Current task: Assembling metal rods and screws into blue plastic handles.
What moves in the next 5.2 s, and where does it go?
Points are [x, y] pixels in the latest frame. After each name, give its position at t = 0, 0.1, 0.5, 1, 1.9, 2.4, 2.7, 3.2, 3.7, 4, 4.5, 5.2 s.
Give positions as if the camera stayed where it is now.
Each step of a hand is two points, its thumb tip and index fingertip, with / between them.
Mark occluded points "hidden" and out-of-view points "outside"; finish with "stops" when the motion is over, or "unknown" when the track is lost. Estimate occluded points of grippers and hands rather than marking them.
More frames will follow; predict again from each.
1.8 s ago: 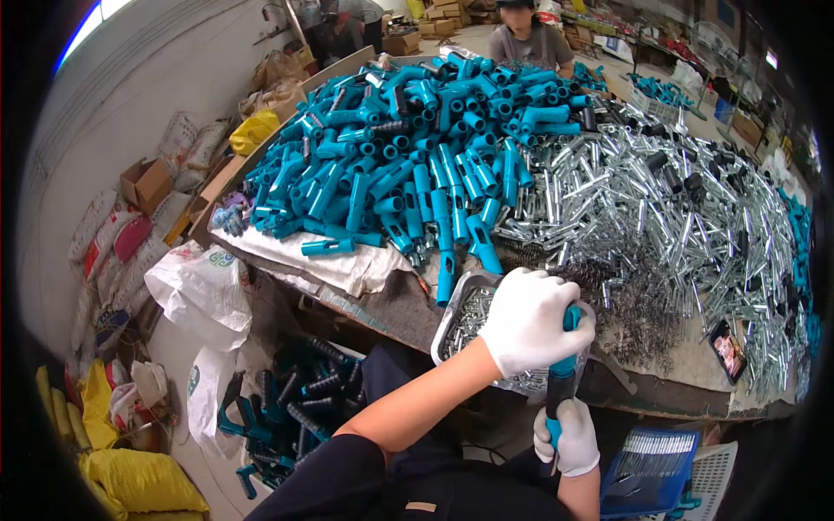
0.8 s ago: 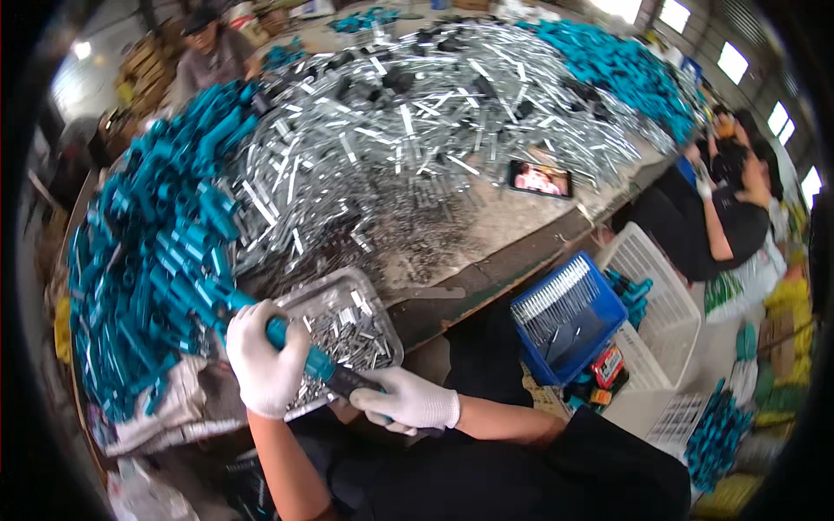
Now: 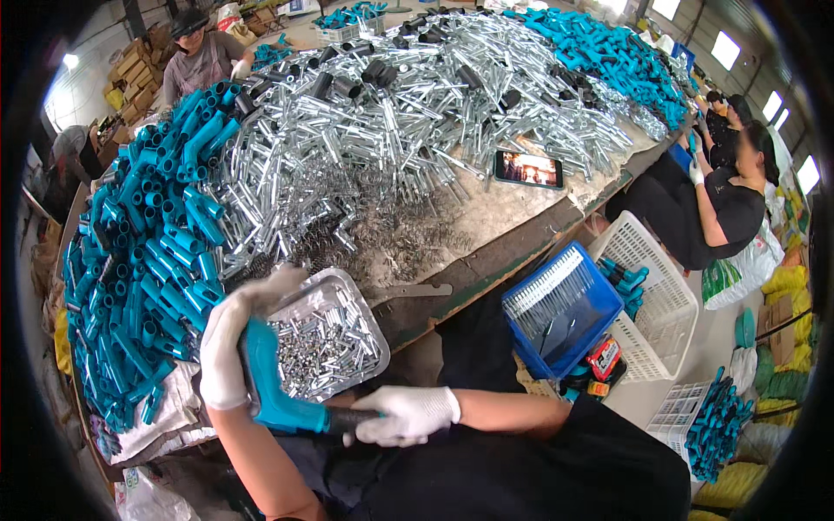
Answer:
teal tool handle with black grip and metal barrel: [319, 418] [328, 352] [339, 375] [340, 344] [375, 331] [469, 320] [472, 334] [493, 334] [494, 326] [495, 335] [487, 337] [488, 321]
left hand: [234, 297]/[279, 287] [223, 314]/[277, 305] [241, 299]/[276, 294] [253, 326]/[277, 310] [372, 248]/[376, 221] [276, 273]/[274, 264] [275, 273]/[276, 263] [274, 279]/[261, 261] [358, 388]/[342, 368] [345, 391]/[342, 376] [354, 401]/[344, 376] [365, 397]/[342, 346]
right hand: [355, 433]/[355, 445] [362, 378]/[362, 391] [371, 400]/[364, 419] [373, 364]/[369, 378] [374, 405]/[382, 408] [417, 336]/[382, 342] [396, 369]/[368, 362] [413, 367]/[385, 357] [408, 362]/[391, 338] [404, 381]/[387, 358] [398, 382]/[381, 364] [401, 362]/[387, 350]

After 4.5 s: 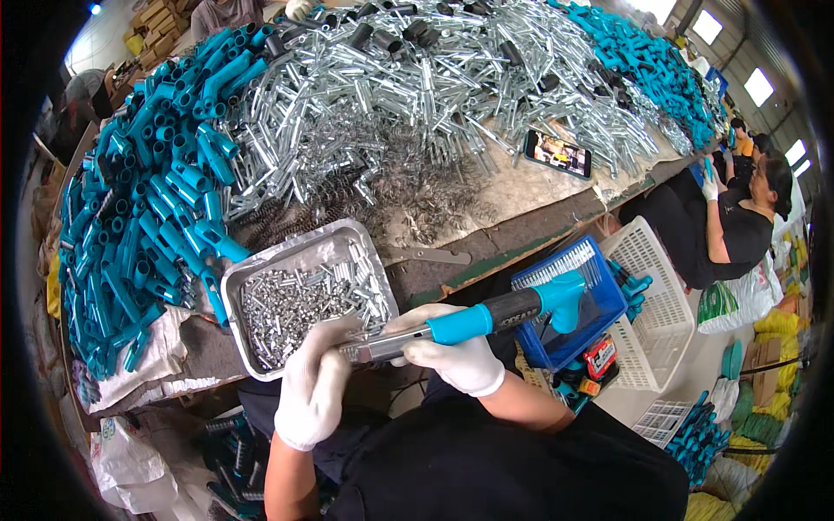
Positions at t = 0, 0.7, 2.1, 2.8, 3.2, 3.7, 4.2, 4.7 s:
teal tool handle with black grip and metal barrel: [508, 310] [511, 293] [480, 264] [498, 261] [496, 259] [485, 263] [439, 358] [401, 362]
short threaded metal sleeve: [357, 352] [363, 341] [408, 382] [407, 353] [408, 367] [408, 380] hidden hidden
left hand: [359, 363]/[351, 334] [370, 359]/[353, 301] [440, 398]/[420, 425] [425, 368]/[393, 380] [415, 362]/[395, 375] [431, 389]/[416, 406] [372, 380]/[370, 375] [341, 361]/[334, 347]
right hand: [409, 347]/[391, 325] [414, 326]/[400, 312] [412, 345]/[413, 349] [419, 327]/[421, 334] [423, 320]/[422, 329] [410, 349]/[413, 351] [479, 351]/[458, 342] [405, 373]/[413, 359]

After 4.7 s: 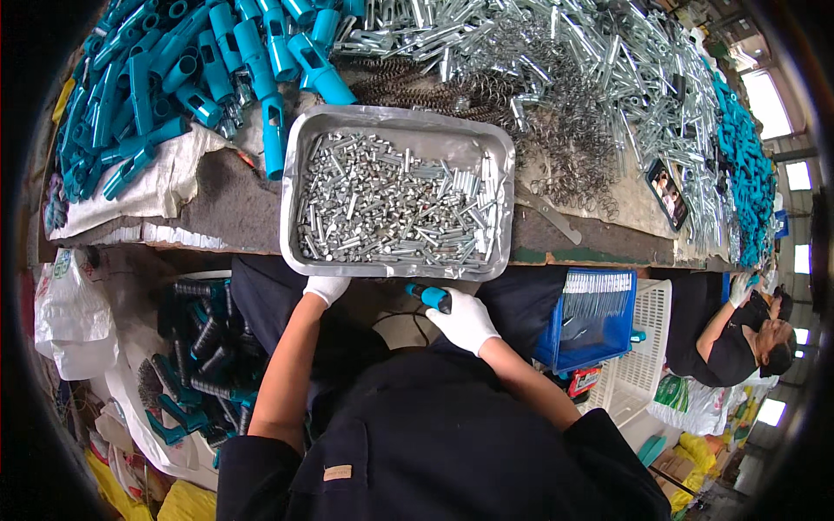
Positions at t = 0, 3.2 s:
right hand: [432, 311]/[442, 298] [404, 263]/[403, 264]

